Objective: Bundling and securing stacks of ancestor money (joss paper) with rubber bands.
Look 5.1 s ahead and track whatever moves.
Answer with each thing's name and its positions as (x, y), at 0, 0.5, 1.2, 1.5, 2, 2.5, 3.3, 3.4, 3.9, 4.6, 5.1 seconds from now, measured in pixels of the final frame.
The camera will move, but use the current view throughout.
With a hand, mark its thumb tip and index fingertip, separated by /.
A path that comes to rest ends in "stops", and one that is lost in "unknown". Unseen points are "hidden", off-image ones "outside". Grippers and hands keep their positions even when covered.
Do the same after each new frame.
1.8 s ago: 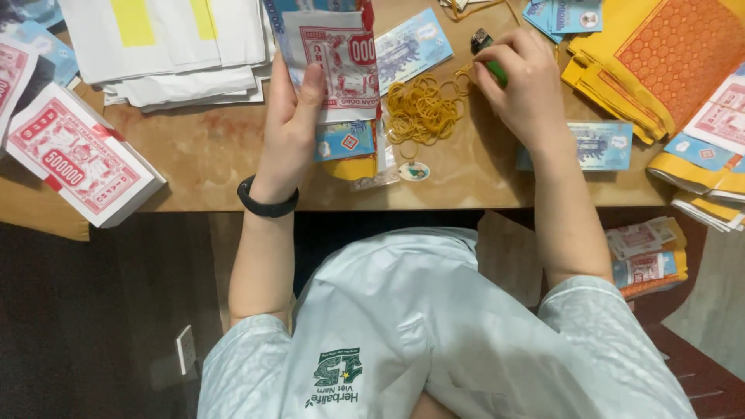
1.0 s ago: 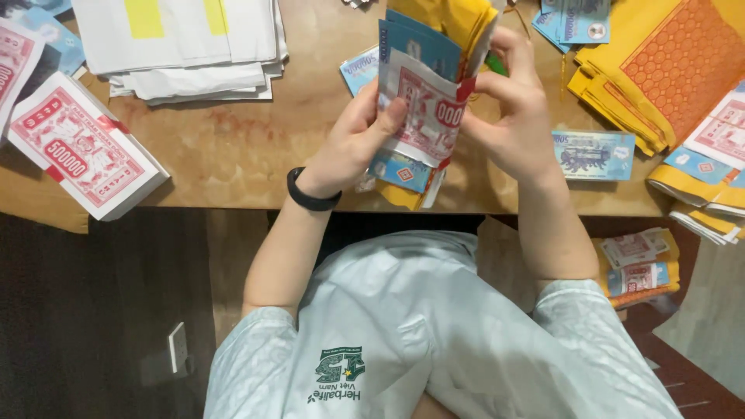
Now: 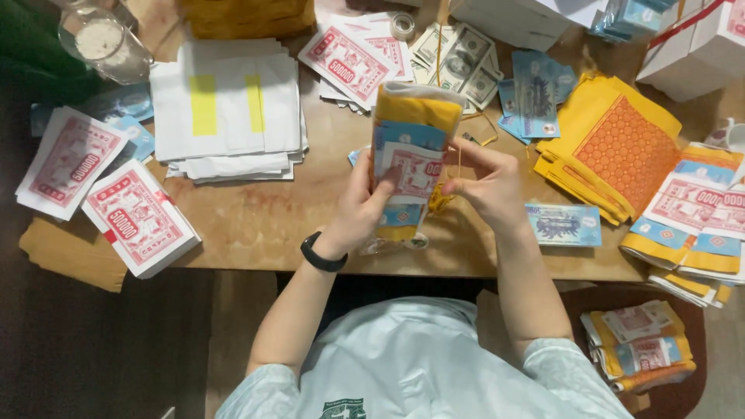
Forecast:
joss paper bundle with blue and red notes: (411, 165) (394, 117) (417, 124) (427, 147) (398, 122) (380, 138) (393, 160) (394, 159) (483, 186) (659, 360) (685, 337)
yellow rubber band: (459, 163) (439, 137) hidden hidden hidden (391, 146) (405, 170) (404, 167) (478, 197) hidden hidden
left hand: (395, 175)/(397, 150) (425, 165)/(406, 154) (367, 194)/(376, 95) (310, 148)/(349, 79) (383, 104)/(392, 80) (370, 99)/(381, 88) (358, 99)/(370, 83) (360, 101)/(370, 85) (459, 115)/(465, 117) (336, 136)/(342, 148) (196, 161)/(208, 166)
right hand: (440, 182)/(443, 141) (427, 157)/(442, 106) (422, 134)/(428, 113) (442, 142)/(450, 124) (427, 124)/(430, 95) (412, 141)/(406, 129) (417, 207)/(408, 187) (434, 217)/(423, 198) (514, 259)/(509, 234) (638, 384)/(630, 381) (667, 235)/(668, 229)

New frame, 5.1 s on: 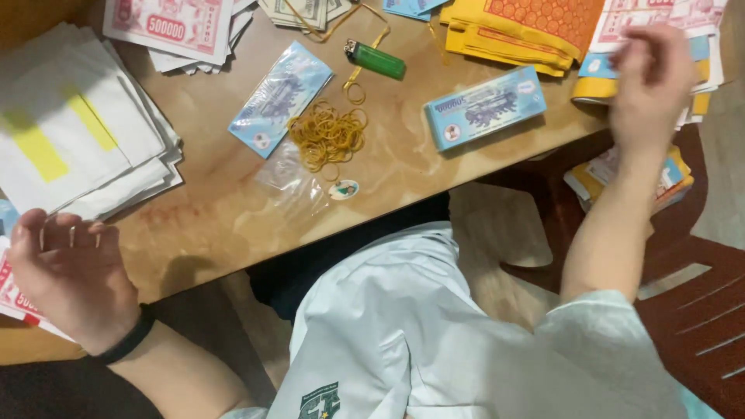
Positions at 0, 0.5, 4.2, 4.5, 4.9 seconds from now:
yellow joss paper with orange pattern: hidden (500, 1) outside (234, 114) (201, 133)
white joss paper with yellow square: hidden (58, 124) (175, 136) (179, 160) (181, 186)
left hand: (27, 236)/(48, 234) (18, 273)/(42, 271) (111, 135)/(129, 138) (121, 137)/(144, 142) (118, 145)/(156, 140)
right hand: (635, 57)/(636, 48) (516, 34)/outside outside (231, 64)/(220, 64) (195, 78)/(187, 82)

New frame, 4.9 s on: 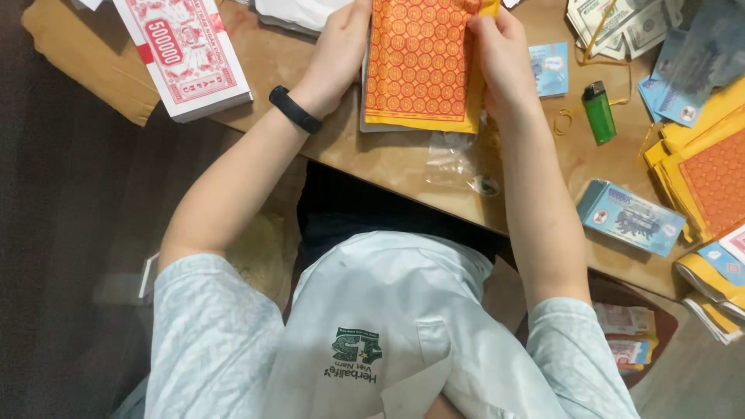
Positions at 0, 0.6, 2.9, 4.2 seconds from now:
yellow joss paper with orange pattern: (421, 56) (585, 156) (628, 69) (518, 139)
white joss paper with yellow square: (364, 76) (508, 85) (475, 86) (600, 106)
left hand: outside/(387, 23) (494, 136)/(491, 123) (449, 42)/(459, 5) (527, 124)/(520, 97)
right hand: (474, 19)/(461, 14) (686, 98)/(573, 33) (528, 124)/(537, 85) (559, 104)/(555, 82)

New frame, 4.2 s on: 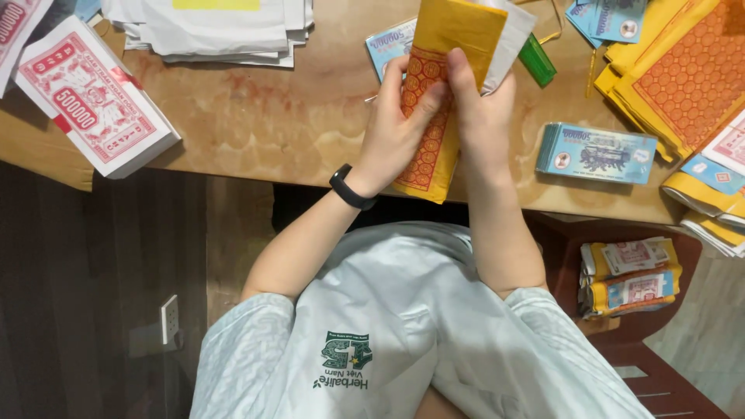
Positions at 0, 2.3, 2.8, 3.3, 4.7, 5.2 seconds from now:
yellow joss paper with orange pattern: (440, 102) (369, 141) (370, 137) (381, 66) (387, 54) (387, 55)
white joss paper with yellow square: (508, 44) (394, 75) (395, 72) outside outside outside
imitation 100-dollar notes: hidden outside outside outside (386, 75) (383, 71)
left hand: (439, 86)/(430, 59) (369, 118)/(381, 106) (369, 115)/(380, 101) (384, 41)/(379, 20) (390, 71)/(392, 38) (385, 68)/(388, 35)
right hand: (463, 55)/(461, 32) outside unknown

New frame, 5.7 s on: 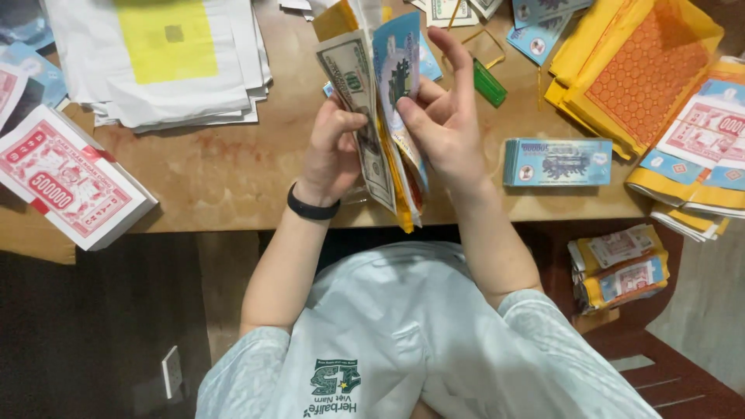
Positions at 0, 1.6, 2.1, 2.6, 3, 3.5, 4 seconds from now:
yellow joss paper with orange pattern: (375, 122) (346, 125) (265, 132) (264, 132) (313, 116) (313, 120) (291, 103)
white joss paper with yellow square: (372, 17) (339, 34) (219, 42) (206, 40) hidden hidden hidden
imitation 100-dollar notes: (361, 116) (364, 139) (291, 141) (283, 134) (326, 113) (331, 115) (300, 100)
red and white 500000 joss note: hidden hidden hidden hidden (325, 102) (344, 108) (328, 91)
left hand: (358, 118)/(374, 80) (349, 144)/(340, 118) (269, 140)/(263, 116) (260, 130)/(258, 102) (303, 121)/(284, 75) (286, 114)/(289, 78) (270, 105)/(258, 77)
right hand: (400, 109)/(433, 37) (367, 106)/(381, 76) unknown

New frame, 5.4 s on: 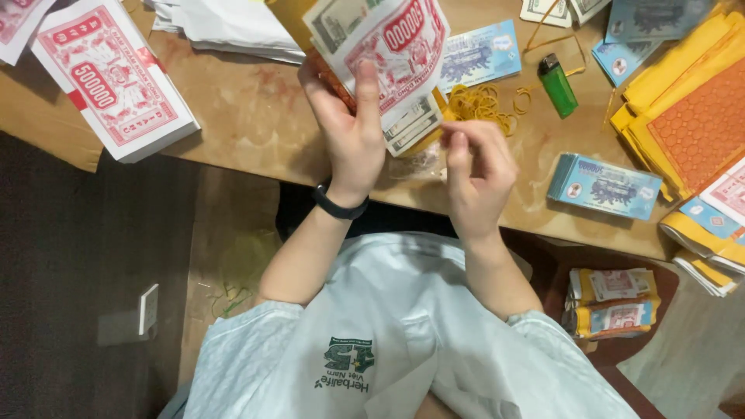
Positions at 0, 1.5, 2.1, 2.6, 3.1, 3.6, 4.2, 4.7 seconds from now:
yellow joss paper with orange pattern: (355, 58) (418, 112) (470, 122) (464, 116) (450, 93) (477, 88) (523, 79) (459, 92)
white joss paper with yellow square: hidden hidden (532, 38) (520, 39) hidden hidden (502, 78) hidden
imitation 100-dollar notes: (375, 68) (398, 97) (462, 114) (461, 109) (452, 93) hidden hidden (466, 87)
red and white 500000 joss note: (393, 49) (412, 105) (471, 118) (468, 110) (458, 100) (521, 39) (520, 33) (469, 93)
yellow rubber band: (521, 100) (519, 82) hidden hidden (556, 91) (544, 52) (552, 106) hidden
left hand: (363, 72)/(327, 46) (387, 75)/(419, 63) (456, 90)/(473, 72) (450, 83)/(468, 70) (440, 85)/(443, 62) (523, 70)/(501, 39) (516, 223)/(559, 135) (457, 33)/(439, 2)
right hand: (457, 134)/(452, 122) (515, 73)/(520, 68) (529, 79)/(499, 78) (516, 78)/(500, 91) (521, 95)/(541, 47) (510, 42)/(529, 36) (509, 89)/(554, 73) (502, 73)/(521, 49)

